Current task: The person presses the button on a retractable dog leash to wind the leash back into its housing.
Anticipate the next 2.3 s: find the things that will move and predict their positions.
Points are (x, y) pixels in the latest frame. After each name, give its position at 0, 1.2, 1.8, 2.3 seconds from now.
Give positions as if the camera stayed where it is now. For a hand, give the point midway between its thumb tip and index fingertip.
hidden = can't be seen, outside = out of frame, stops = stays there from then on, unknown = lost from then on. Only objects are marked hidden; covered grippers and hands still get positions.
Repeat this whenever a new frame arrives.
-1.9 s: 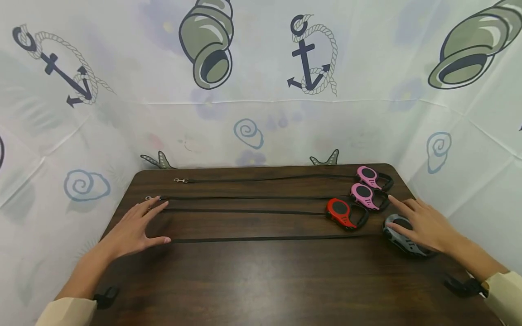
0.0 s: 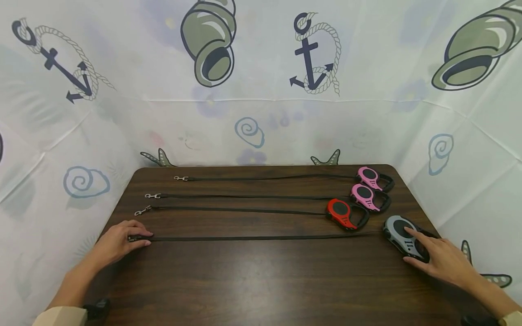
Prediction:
left hand: (145, 239) (142, 238) (137, 235) (135, 227)
right hand: (397, 244) (403, 241) (409, 229) (411, 217)

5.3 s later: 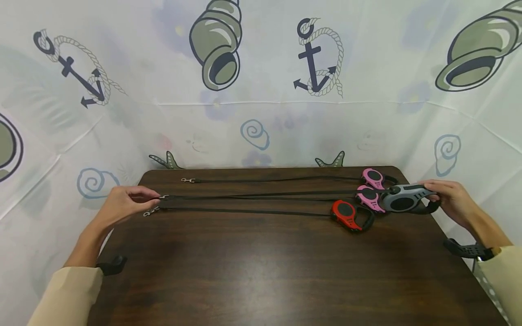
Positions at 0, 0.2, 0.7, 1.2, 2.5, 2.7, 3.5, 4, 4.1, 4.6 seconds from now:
gray retractable dog leash: (406, 199) (404, 198) (395, 198) (385, 199) (358, 198) (355, 198) (342, 200) (330, 202) (327, 202) (320, 202)
left hand: (153, 200) (157, 199) (161, 198) (169, 197) (186, 196) (190, 196) (209, 197) (218, 199) (220, 200) (232, 201)
right hand: (413, 185) (409, 185) (399, 185) (388, 186) (359, 185) (357, 186) (343, 188) (331, 190) (328, 190) (321, 190)

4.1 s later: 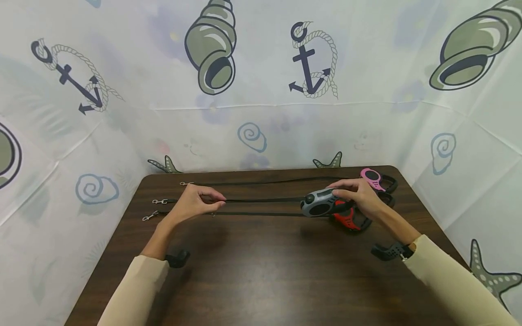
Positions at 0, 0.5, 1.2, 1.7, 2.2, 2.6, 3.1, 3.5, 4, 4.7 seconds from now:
gray retractable dog leash: (324, 203) (317, 203) (307, 206) (300, 206) (295, 209) (293, 209) (293, 207) (292, 207) (281, 214) (259, 225)
left hand: (218, 203) (229, 204) (244, 204) (253, 206) (261, 208) (264, 208) (266, 207) (266, 208) (257, 213) (239, 222)
right hand: (325, 191) (318, 190) (308, 192) (302, 193) (295, 195) (293, 195) (294, 194) (292, 194) (280, 202) (259, 211)

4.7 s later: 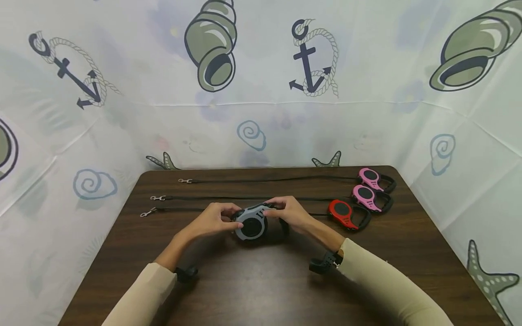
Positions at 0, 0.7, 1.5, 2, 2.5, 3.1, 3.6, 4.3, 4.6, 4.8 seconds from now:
gray retractable dog leash: (257, 223) (243, 230) (234, 232) stops
left hand: (237, 220) (222, 227) (214, 229) (213, 228) (207, 221) (188, 211) (172, 208) (165, 207) stops
right hand: (257, 209) (243, 216) (236, 218) (237, 219) (248, 215) (274, 213) (301, 211) (337, 212) (342, 217) (342, 218)

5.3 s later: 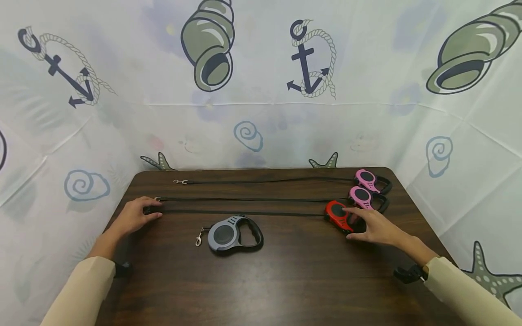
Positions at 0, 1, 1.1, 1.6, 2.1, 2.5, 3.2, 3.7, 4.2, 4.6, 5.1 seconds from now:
red retractable dog leash: (342, 216) (342, 216) (342, 216) (344, 215) (346, 212) (348, 206) (352, 200) (356, 198) stops
right hand: (337, 223) (336, 222) (336, 222) (337, 221) (339, 216) (341, 208) (349, 196) (357, 186) stops

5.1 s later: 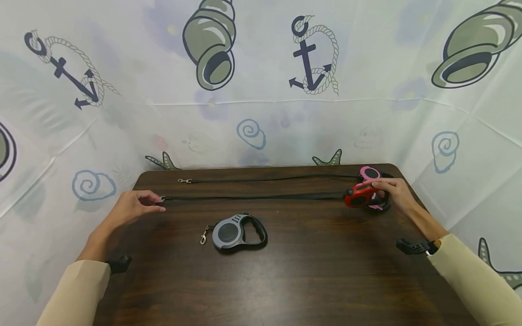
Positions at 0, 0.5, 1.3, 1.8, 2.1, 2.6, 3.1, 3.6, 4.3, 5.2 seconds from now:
red retractable dog leash: (362, 194) (359, 194) (350, 192) (343, 192) (340, 193) (334, 192) (327, 193) (319, 195) (309, 198) (298, 202)
left hand: (157, 206) (160, 205) (171, 201) (179, 200) (184, 200) (192, 200) (200, 201) (209, 201) (221, 204) (238, 206)
right hand: (360, 183) (358, 184) (348, 184) (342, 184) (339, 184) (333, 185) (326, 186) (319, 186) (309, 189) (297, 193)

